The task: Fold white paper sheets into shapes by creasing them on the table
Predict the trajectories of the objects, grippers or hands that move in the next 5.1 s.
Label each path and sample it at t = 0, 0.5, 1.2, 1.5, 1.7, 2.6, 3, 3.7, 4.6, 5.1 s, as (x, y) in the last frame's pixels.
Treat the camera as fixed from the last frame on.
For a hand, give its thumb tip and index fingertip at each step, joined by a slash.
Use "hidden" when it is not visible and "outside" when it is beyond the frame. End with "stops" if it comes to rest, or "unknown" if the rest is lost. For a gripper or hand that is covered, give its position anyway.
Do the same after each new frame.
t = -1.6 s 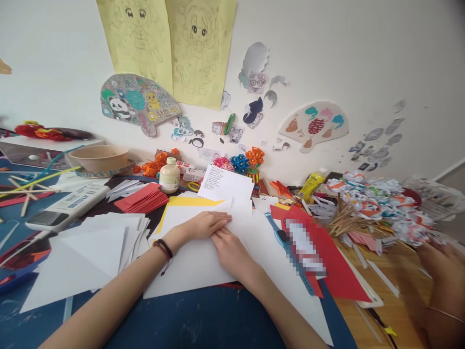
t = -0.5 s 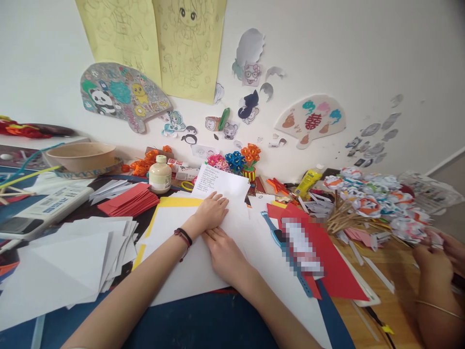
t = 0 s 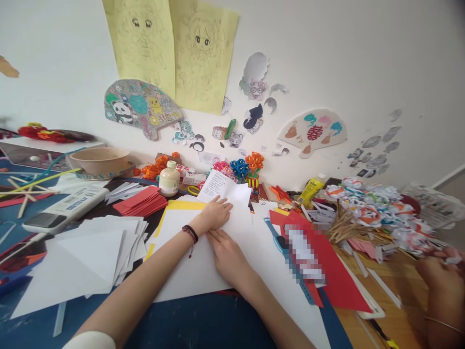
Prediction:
white paper sheet: (205, 238) (200, 237) (200, 237) (200, 235) (199, 235) (198, 236) (204, 232) (208, 209) (219, 252) (216, 286)
left hand: (230, 213)/(234, 207) (211, 218)/(220, 212) (193, 232)/(200, 227) (179, 239)/(187, 231) (170, 245)/(179, 235) (166, 244)/(171, 247) (200, 222)/(194, 219) (178, 204)/(175, 208) (196, 222)/(195, 229) (198, 234)/(197, 242)
right hand: (217, 248)/(204, 230) (218, 248)/(204, 230) (217, 229)/(216, 215) (218, 218)/(218, 207) (219, 216)/(220, 206) (220, 216)/(222, 204) (221, 216)/(223, 204) (245, 207)/(248, 199) unknown

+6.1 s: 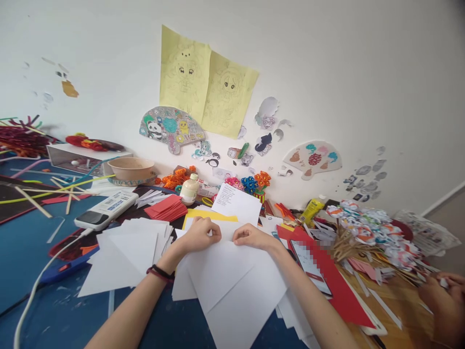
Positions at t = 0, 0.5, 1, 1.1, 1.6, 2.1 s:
white paper sheet: (232, 283) (232, 276) (232, 269) (235, 268) (229, 260) (230, 262)
left hand: (219, 236)/(220, 241) (214, 237)/(216, 242) (215, 232)/(216, 237) (217, 233)/(218, 238) (219, 236)/(216, 243) (214, 237)/(210, 244)
right hand: (235, 244)/(235, 246) (259, 245)/(258, 247) (253, 236)/(249, 234) (238, 238)/(234, 234) (223, 237)/(222, 239) (230, 234)/(228, 236)

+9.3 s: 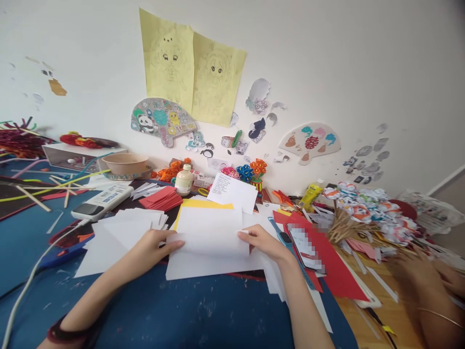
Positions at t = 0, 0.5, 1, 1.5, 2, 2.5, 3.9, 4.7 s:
white paper sheet: (211, 234) (212, 232) (214, 231) (213, 229) (214, 231) (213, 231) (211, 257) (212, 256)
left hand: (183, 241)/(176, 251) (192, 226)/(184, 229) (207, 253)/(221, 240) (183, 236)/(180, 230) (181, 237)/(177, 238) (178, 241)/(176, 245) (157, 269)/(177, 257) (182, 290)/(192, 274)
right hand: (239, 233)/(246, 248) (238, 234)/(248, 242) (239, 233)/(247, 241) (240, 232)/(247, 240) (240, 231)/(250, 238) (239, 231)/(251, 239) (214, 248)/(207, 233) (215, 248)/(208, 234)

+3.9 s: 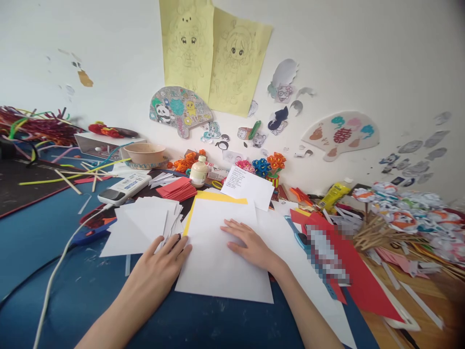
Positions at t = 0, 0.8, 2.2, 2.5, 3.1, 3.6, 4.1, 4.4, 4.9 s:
white paper sheet: (225, 252) (226, 252) (231, 231) (231, 232) (227, 230) (224, 227) (224, 234) (225, 233) (225, 226)
left hand: (173, 258)/(191, 248) (196, 283)/(206, 268) (218, 229)/(211, 236) (221, 225)/(214, 232) (230, 261)/(241, 244) (228, 264)/(241, 242) (235, 270)/(250, 250) (235, 269)/(250, 249) (239, 266)/(254, 248)
right hand: (229, 243)/(221, 227) (230, 244)/(223, 228) (268, 215)/(249, 222) (256, 237)/(249, 223) (252, 230)/(247, 225) (247, 243)/(242, 226) (245, 242)/(239, 225) (246, 244)/(240, 225) (253, 251)/(243, 228)

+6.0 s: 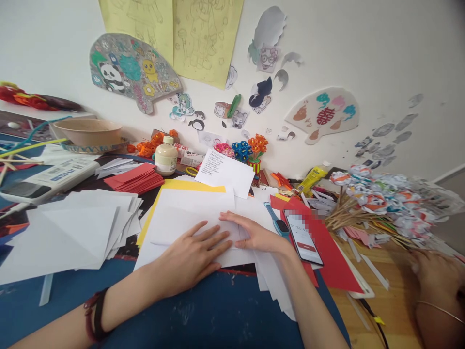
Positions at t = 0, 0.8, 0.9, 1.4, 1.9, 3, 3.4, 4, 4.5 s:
left hand: (219, 267)/(236, 245) (223, 239)/(227, 228) (223, 234)/(227, 223) (222, 237)/(227, 225) (222, 241)/(228, 229) (224, 251)/(242, 239) (225, 259)/(246, 249) (224, 273)/(249, 272) (229, 251)/(235, 240)
right hand: (232, 248)/(222, 217) (234, 236)/(224, 217) (234, 236)/(225, 215) (235, 236)/(225, 217) (232, 239)/(224, 216) (237, 230)/(225, 217) (246, 230)/(226, 224) stops

